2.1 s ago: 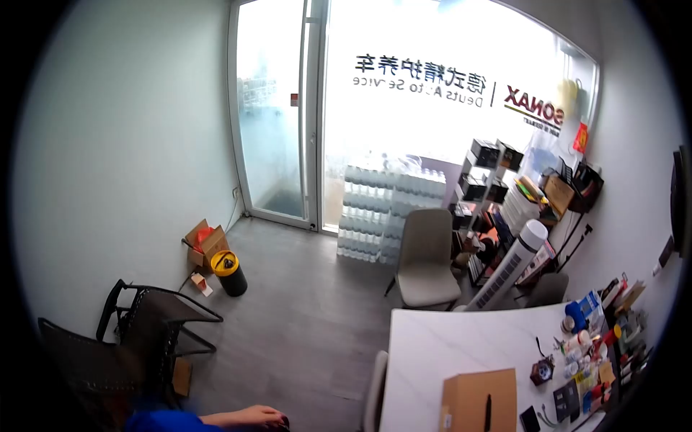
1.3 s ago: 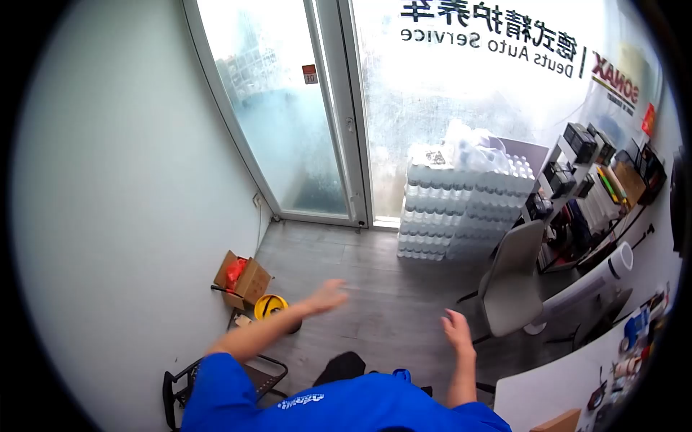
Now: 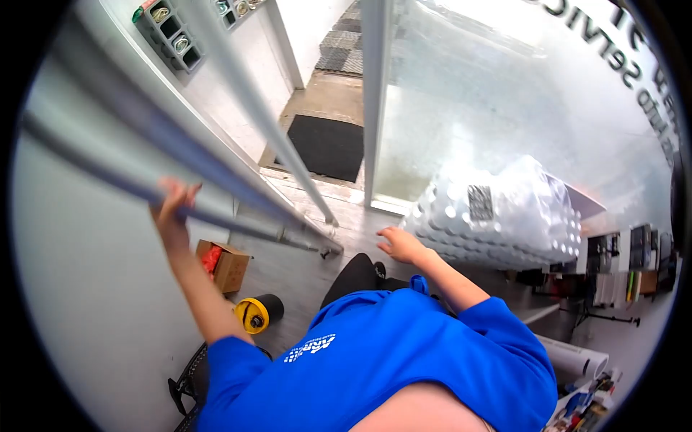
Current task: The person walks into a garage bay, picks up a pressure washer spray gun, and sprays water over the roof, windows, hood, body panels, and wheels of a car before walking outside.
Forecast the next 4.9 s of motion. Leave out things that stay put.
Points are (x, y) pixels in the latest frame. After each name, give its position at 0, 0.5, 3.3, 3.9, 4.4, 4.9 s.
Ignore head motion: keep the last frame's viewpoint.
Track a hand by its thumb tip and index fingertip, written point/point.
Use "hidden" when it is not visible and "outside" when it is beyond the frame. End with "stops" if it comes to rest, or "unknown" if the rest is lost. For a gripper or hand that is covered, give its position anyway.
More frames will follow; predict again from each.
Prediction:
frosted glass door: (200, 146) (145, 102) hidden hidden hidden hidden
left hand: (172, 196)/(172, 191) (220, 248)/(222, 250) unknown
right hand: (379, 244)/(379, 233) (247, 84)/(245, 92) unknown

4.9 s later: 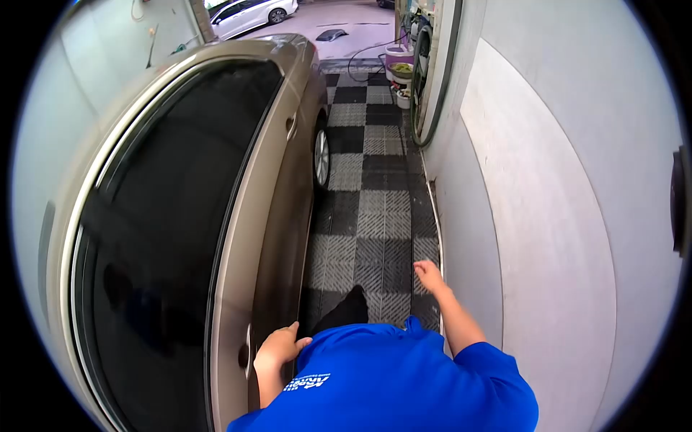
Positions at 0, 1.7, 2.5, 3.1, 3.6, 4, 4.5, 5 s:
black pressure washer spray gun: hidden (406, 8) outside outside outside outside outside outside
black pressure washer hose: (365, 56) (365, 56) (350, 48) (339, 36) (332, 32) (345, 61) (348, 71) (322, 65)

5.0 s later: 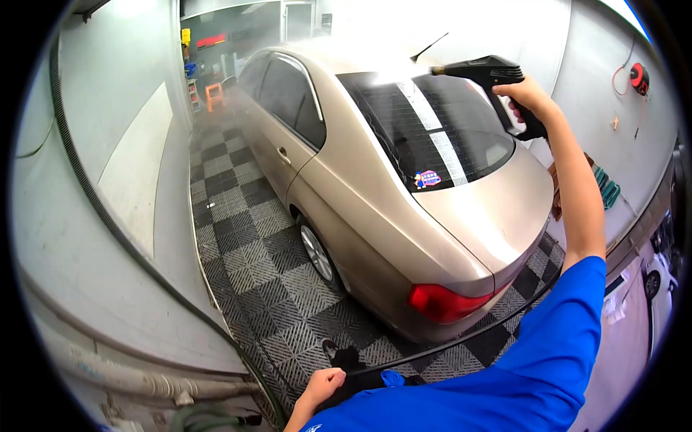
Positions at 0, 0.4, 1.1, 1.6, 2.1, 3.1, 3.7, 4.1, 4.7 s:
black pressure washer spray gun: (495, 78) (474, 45) (374, 34) (290, 28) (331, 18) (247, 28) (213, 41) (219, 38) (233, 35)
black pressure washer hose: (443, 347) (415, 268) (315, 213) (257, 175) (268, 141) (219, 114) (194, 95) (201, 92) (218, 84)
left hand: (343, 369)/(339, 379) (318, 295)/(318, 303) (249, 219)/(246, 227) (222, 181)/(220, 186) (225, 148)/(223, 153) (208, 121)/(207, 125) (202, 117)/(202, 121) (204, 113)/(205, 116) (217, 95)/(216, 99)
right hand: (498, 88)/(506, 95) (472, 50)/(477, 55) (394, 45)/(401, 48) (305, 32)/(310, 34) (350, 22)/(350, 24) (263, 30)/(266, 31) (231, 44)/(232, 42) (231, 38)/(236, 38) (248, 35)/(251, 36)

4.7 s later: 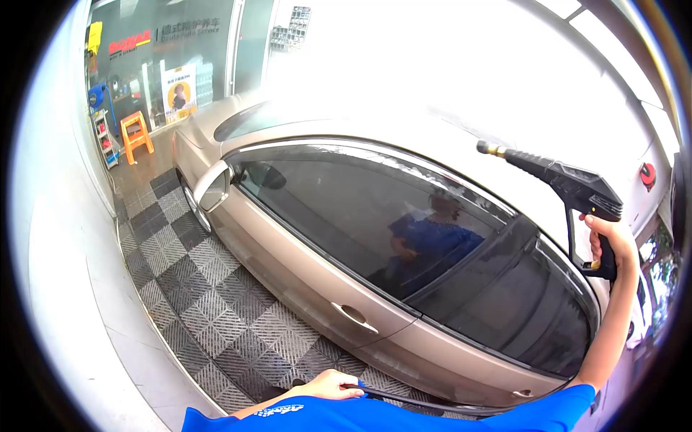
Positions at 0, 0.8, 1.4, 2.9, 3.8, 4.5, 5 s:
black pressure washer spray gun: (573, 186) (441, 79) (423, 44) (184, 49) (128, 107) (164, 114) (193, 76)
black pressure washer hose: (449, 407) (227, 293) (179, 177) (133, 107) (114, 151) (122, 151) (143, 142)
left hand: (362, 387)/(352, 387) (215, 282)/(213, 284) (151, 193)/(149, 200) (137, 108)/(138, 111) (127, 157)/(130, 163) (132, 159)/(134, 163) (147, 154)/(149, 158)
right hand: (589, 215)/(588, 217) (454, 92)/(468, 109) (421, 51)/(428, 60) (180, 57)/(174, 61) (117, 122)/(112, 124) (147, 123)/(147, 126) (187, 89)/(180, 96)

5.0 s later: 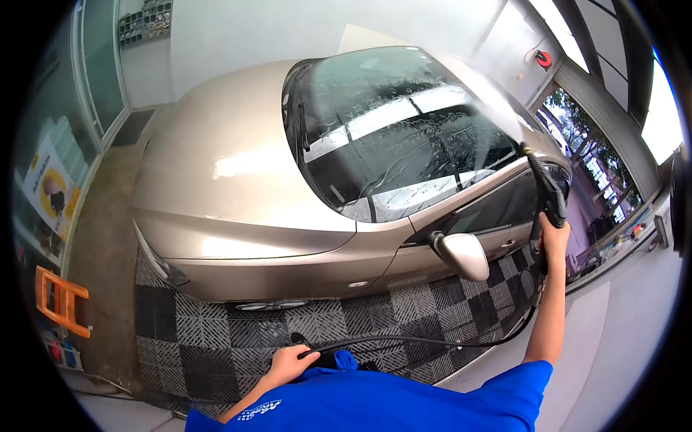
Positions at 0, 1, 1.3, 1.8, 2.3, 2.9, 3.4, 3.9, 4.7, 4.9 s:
black pressure washer spray gun: (548, 194) (425, 109) (474, 85) (355, 86) (387, 66) (334, 91) (250, 107) (188, 138) (84, 282) (76, 310)
black pressure washer hose: (422, 340) (385, 305) (366, 256) (350, 273) (339, 249) (267, 310) (152, 300) (111, 282) (78, 347) (75, 353)
left hand: (318, 354)/(312, 353) (291, 341)/(288, 341) (274, 329)/(276, 335) (272, 331)/(271, 335) (267, 322)/(269, 330) (199, 349)/(202, 356) (108, 344)/(108, 350) (87, 295)/(87, 296) (82, 309)/(84, 306) (82, 321)/(83, 316)
right hand: (540, 211)/(540, 224) (431, 123)/(440, 130) (467, 91)/(471, 100) (358, 93)/(364, 95) (385, 73)/(390, 79) (336, 100)/(344, 107) (243, 121)/(248, 130) (185, 162)/(188, 166) (75, 314)/(79, 314) (70, 333)/(73, 336)

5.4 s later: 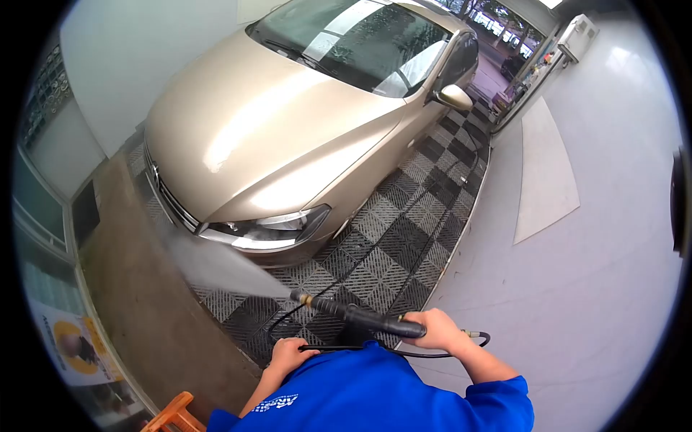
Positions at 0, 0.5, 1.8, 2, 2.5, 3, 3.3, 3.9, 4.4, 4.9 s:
black pressure washer spray gun: (368, 319) (488, 196) (467, 245) (492, 229) (468, 223) (427, 200) (436, 209) (416, 238) (421, 225) (417, 226)
black pressure washer hose: (402, 353) (455, 276) (455, 312) (459, 309) (462, 278) (454, 262) (459, 269) (426, 267) stops
left hand: (318, 349)/(305, 345) (388, 287)/(375, 289) (399, 323)/(392, 322) (398, 316)/(391, 316) (413, 281)/(405, 282) (417, 281)/(409, 284) stops
right hand: (410, 325)/(413, 318) (498, 210)/(500, 213) (482, 267)/(484, 265) (495, 249)/(497, 251) (471, 232)/(472, 235) (435, 210)/(435, 211) (439, 218)/(440, 219) (431, 246)/(430, 243) (433, 238)/(433, 234) (429, 236)/(429, 234)

